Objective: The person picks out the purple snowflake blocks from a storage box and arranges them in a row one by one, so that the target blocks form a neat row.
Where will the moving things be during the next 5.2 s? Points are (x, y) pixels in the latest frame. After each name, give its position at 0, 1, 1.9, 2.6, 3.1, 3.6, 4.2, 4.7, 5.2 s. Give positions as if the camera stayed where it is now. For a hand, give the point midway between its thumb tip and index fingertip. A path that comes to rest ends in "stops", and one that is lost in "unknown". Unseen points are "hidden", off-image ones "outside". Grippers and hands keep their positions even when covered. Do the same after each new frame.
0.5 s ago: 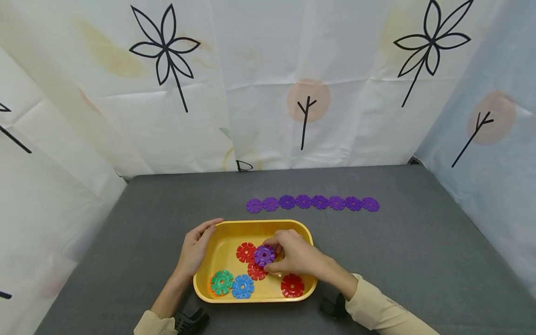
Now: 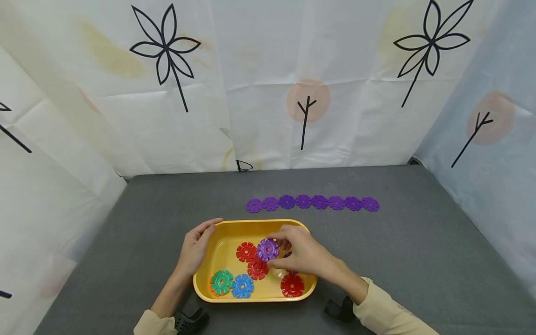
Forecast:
purple snowflake block: (268, 249) (321, 221) (381, 202) stops
right hand: (265, 255) (320, 225) (381, 204) (392, 206) (391, 206) (389, 205) (387, 204) (387, 203) (368, 198)

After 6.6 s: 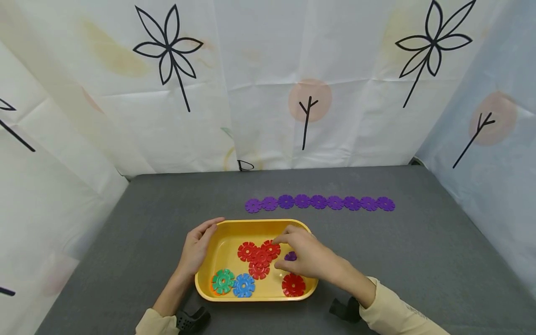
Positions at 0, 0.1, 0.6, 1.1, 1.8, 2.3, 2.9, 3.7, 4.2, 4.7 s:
purple snowflake block: (292, 260) (292, 260) (286, 261) (284, 259) (279, 261) (277, 262) (274, 265) (269, 265) (269, 266) (276, 248)
right hand: (273, 258) (272, 261) (274, 265) (273, 263) (274, 268) (272, 268) (269, 275) (264, 273) (263, 273) (271, 253)

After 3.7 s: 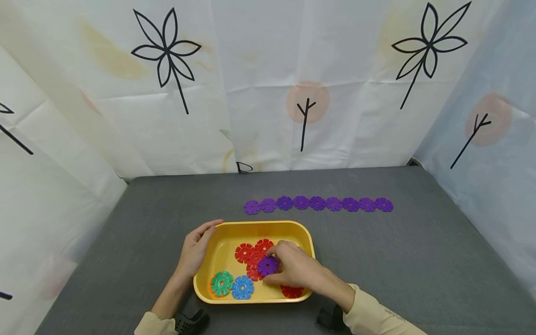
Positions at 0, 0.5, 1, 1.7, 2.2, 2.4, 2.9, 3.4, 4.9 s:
purple snowflake block: (268, 267) (268, 268) (275, 249) (333, 206) (374, 198) (387, 197) (407, 204) (404, 206) (400, 202)
right hand: (263, 274) (262, 275) (270, 255) (328, 209) (371, 200) (385, 199) (409, 204) stops

